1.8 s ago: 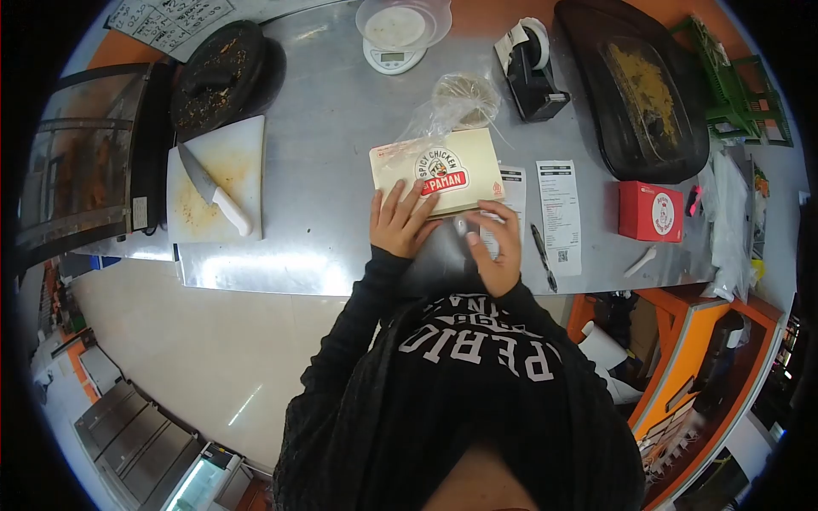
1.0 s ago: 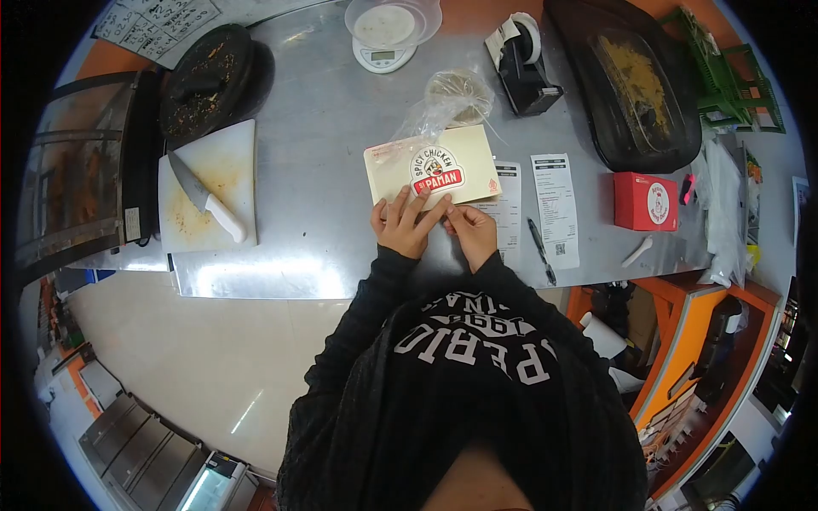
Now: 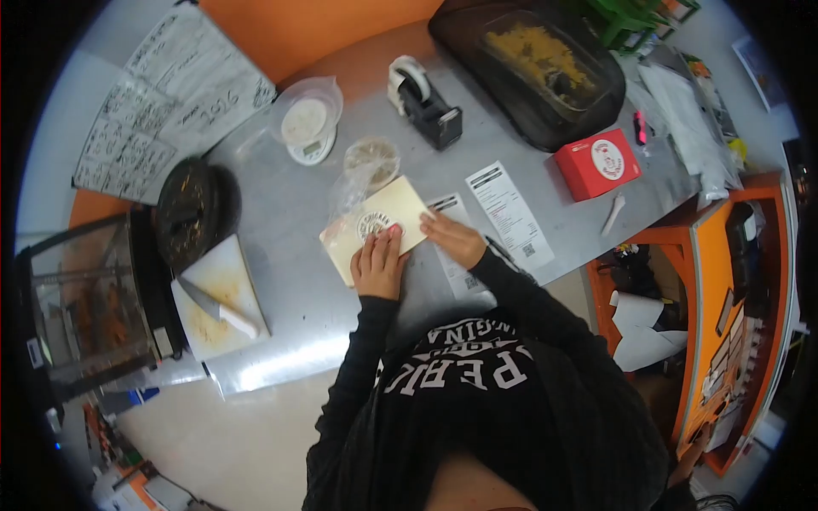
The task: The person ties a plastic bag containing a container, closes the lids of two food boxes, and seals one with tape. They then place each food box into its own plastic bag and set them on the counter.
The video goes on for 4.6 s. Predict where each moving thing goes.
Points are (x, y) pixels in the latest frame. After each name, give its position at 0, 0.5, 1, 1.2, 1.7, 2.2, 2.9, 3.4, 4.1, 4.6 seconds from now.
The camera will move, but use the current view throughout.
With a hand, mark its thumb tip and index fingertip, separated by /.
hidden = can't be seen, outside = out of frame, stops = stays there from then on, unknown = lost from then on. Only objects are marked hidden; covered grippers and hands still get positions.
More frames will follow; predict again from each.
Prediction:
large clear pack of plastic bags: (686, 121) (686, 121) (686, 121) (686, 121) (686, 121) (690, 124) (714, 143) (693, 134) (719, 136) (702, 130)
cream Spicy Chicken food box: (376, 229) (394, 226) (389, 229) (399, 225) (534, 193) hidden hidden hidden hidden hidden
left hand: (404, 256)/(394, 232) (404, 256)/(402, 226) (425, 247)/(418, 210) (424, 240)/(418, 221) (617, 200)/(622, 186) (663, 177)/(668, 170) (691, 180)/(695, 166) (707, 213)/(717, 178) (728, 147)/(727, 143) (722, 197)/(730, 194)
right hand: (434, 239)/(424, 227) (431, 246)/(421, 216) (429, 243)/(418, 225) (497, 204)/(484, 185) (696, 170)/(693, 164) (695, 139)/(698, 135) (721, 185)/(729, 179) (708, 195)/(717, 193) (720, 177)/(723, 173) (676, 113)/(680, 105)

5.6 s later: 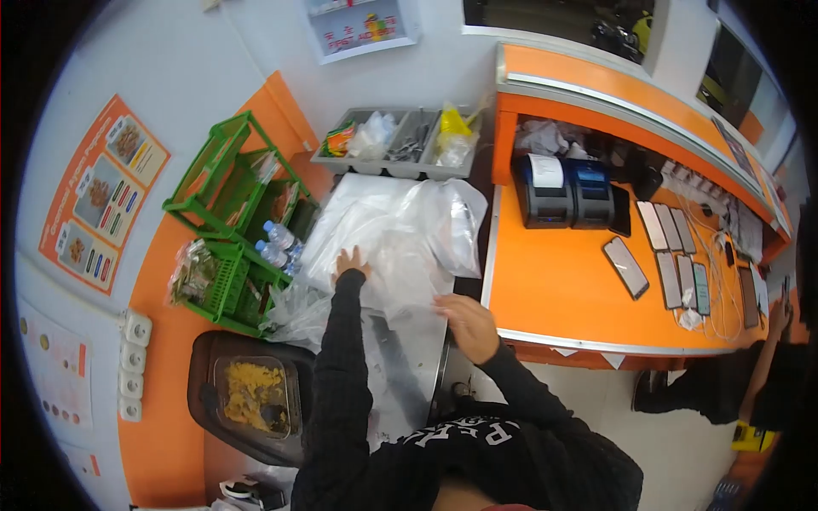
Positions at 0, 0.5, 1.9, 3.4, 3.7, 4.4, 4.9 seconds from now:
clear plastic carrier bag: hidden hidden (404, 238) (456, 329) (468, 331) (480, 339) (498, 365)
large clear pack of plastic bags: (394, 243) (395, 254) (369, 247) (376, 243) stops
left hand: (369, 265)/(356, 247) (379, 198)/(378, 190) (369, 229)/(366, 225) (452, 328)/(447, 314) (425, 315)/(423, 304) (497, 373)/(481, 363) (406, 366)/(412, 370)
right hand: (449, 313)/(445, 309) (455, 267)/(469, 244) (415, 234)/(418, 236) (451, 279)/(453, 263) (506, 329)/(498, 326) (491, 366)/(495, 362) (571, 349)/(582, 362)

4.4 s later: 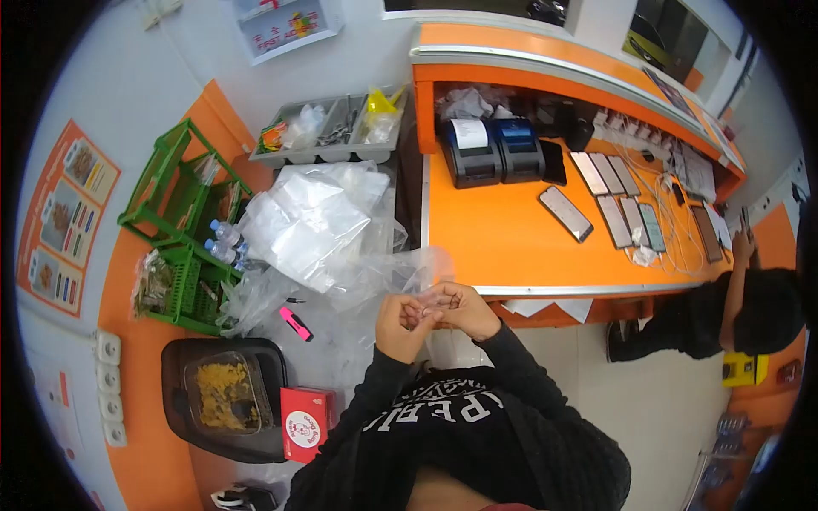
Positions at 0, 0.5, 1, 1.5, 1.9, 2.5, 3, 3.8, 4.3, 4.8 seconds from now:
red food box: (305, 424) (305, 424) (305, 424) (305, 424) (305, 424) (316, 466) (309, 402) (334, 463) (303, 416) (300, 398)
clear plastic carrier bag: (412, 284) (441, 314) (434, 304) (461, 324) (274, 480) outside (270, 426) (256, 460) (298, 429) (316, 398)
left hand: (436, 316)/(417, 307) (345, 322)/(351, 325) (460, 333)/(471, 335) (388, 397)/(392, 362) outside outside/(253, 510) (376, 507)/(366, 490) (254, 460)/(219, 452) (388, 493)/(388, 474) (323, 428)/(308, 417)
right hand: (427, 308)/(431, 304) (519, 295)/(533, 305) (460, 366)/(445, 358) (485, 257)/(471, 253) (331, 438)/(306, 438) (337, 464)/(289, 468) (327, 444)/(306, 402) (358, 475)/(311, 441) (319, 440)/(316, 420) (308, 435)/(297, 407)

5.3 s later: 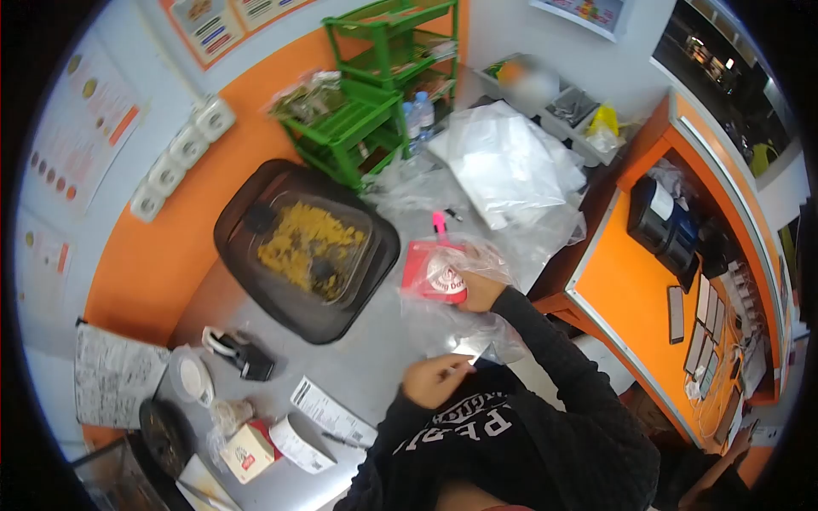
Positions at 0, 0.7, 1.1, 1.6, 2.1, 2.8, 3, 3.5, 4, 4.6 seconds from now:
red food box: (437, 272) (460, 260) (460, 260) (460, 260) (460, 260) (475, 307) (495, 303) (486, 316) (489, 313) (461, 290)
clear plastic carrier bag: (458, 300) (487, 227) (456, 272) (448, 268) (458, 255) (466, 282) (473, 281) (459, 320) (459, 319) (443, 301)
small clear plastic packet: (601, 141) (601, 141) (601, 141) (597, 151) (601, 119) (615, 150) stops
left hand: (463, 376)/(464, 354) (488, 272)/(487, 266) (463, 300)/(430, 263) (420, 266)/(396, 241) (389, 298)/(385, 284) (451, 280)/(440, 294) (438, 277)/(420, 284) (449, 416)/(439, 389) (452, 450)/(455, 430) (419, 432)/(347, 366)
right hand: (455, 300)/(454, 262) (552, 94)/(546, 88) (531, 96)/(533, 93) (614, 147)/(613, 141) (617, 105)/(612, 100) (438, 285)/(431, 284) (451, 267)/(444, 274) (455, 297)/(444, 305) (461, 300)/(448, 304) (490, 297)/(477, 286)

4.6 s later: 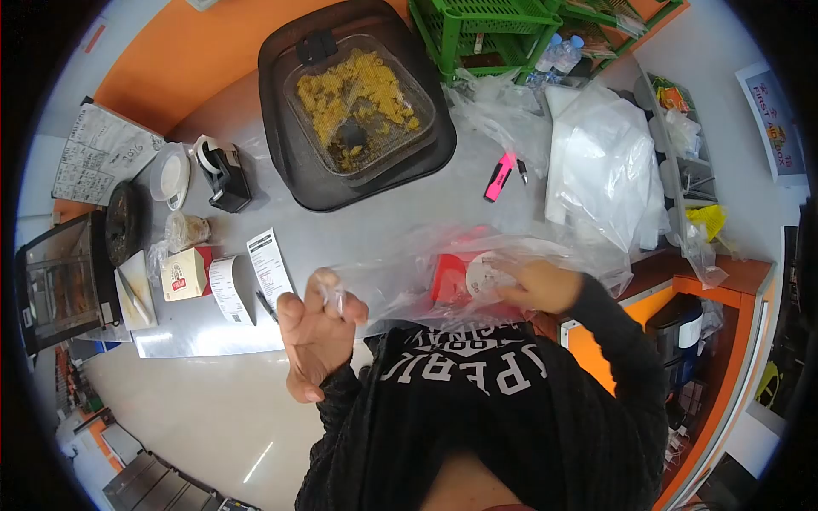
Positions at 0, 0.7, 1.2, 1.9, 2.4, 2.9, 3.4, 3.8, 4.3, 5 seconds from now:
red food box: (476, 276) (475, 260) (471, 263) (515, 288) (493, 208) (458, 271) (434, 233) (443, 232) (459, 250) (521, 266)
clear plastic carrier bag: (447, 276) (514, 274) (529, 273) (524, 271) (511, 228) (474, 251) (407, 211) (428, 210) (456, 274) (509, 255)
left hand: (321, 413)/(282, 304) (497, 278)/(506, 250) (519, 301)/(524, 292) (504, 292)/(530, 269) (482, 277)/(500, 287) (494, 296)/(461, 249) (423, 199)/(431, 219) (441, 204)/(442, 216) (456, 275)/(454, 275) (509, 271)/(510, 265)
right hand: (498, 295)/(494, 270) (517, 308)/(516, 276) (505, 285)/(514, 252) (527, 233)/(501, 225) (562, 257)/(544, 233) (482, 258)/(480, 232) (433, 318)/(420, 306) (423, 304)/(415, 295) (477, 317)/(469, 310) (610, 270)/(612, 265)

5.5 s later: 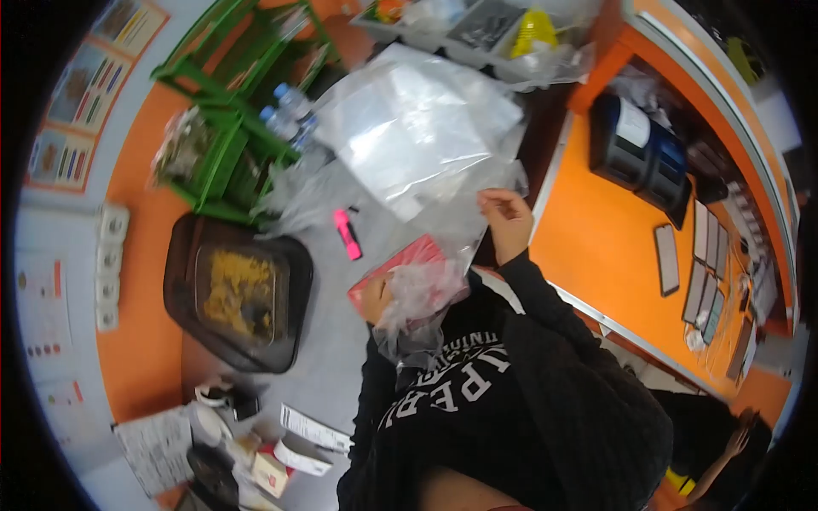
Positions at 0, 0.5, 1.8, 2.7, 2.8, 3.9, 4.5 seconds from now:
clear plastic carrier bag: (414, 304) (418, 297) (392, 295) (393, 265) (392, 265) (381, 283) (387, 289)
left hand: (395, 279)/(392, 269) (396, 284)/(389, 271) (388, 292)/(374, 278) (394, 274)/(397, 262) (393, 274)/(397, 264) (383, 290)/(380, 273) (380, 291)/(374, 287)
right hand: (483, 201)/(485, 193) (418, 262)/(411, 254) (411, 262)/(409, 257) (399, 308)/(397, 300) (396, 307)/(394, 299) (400, 280)/(403, 281) (407, 284)/(409, 277)

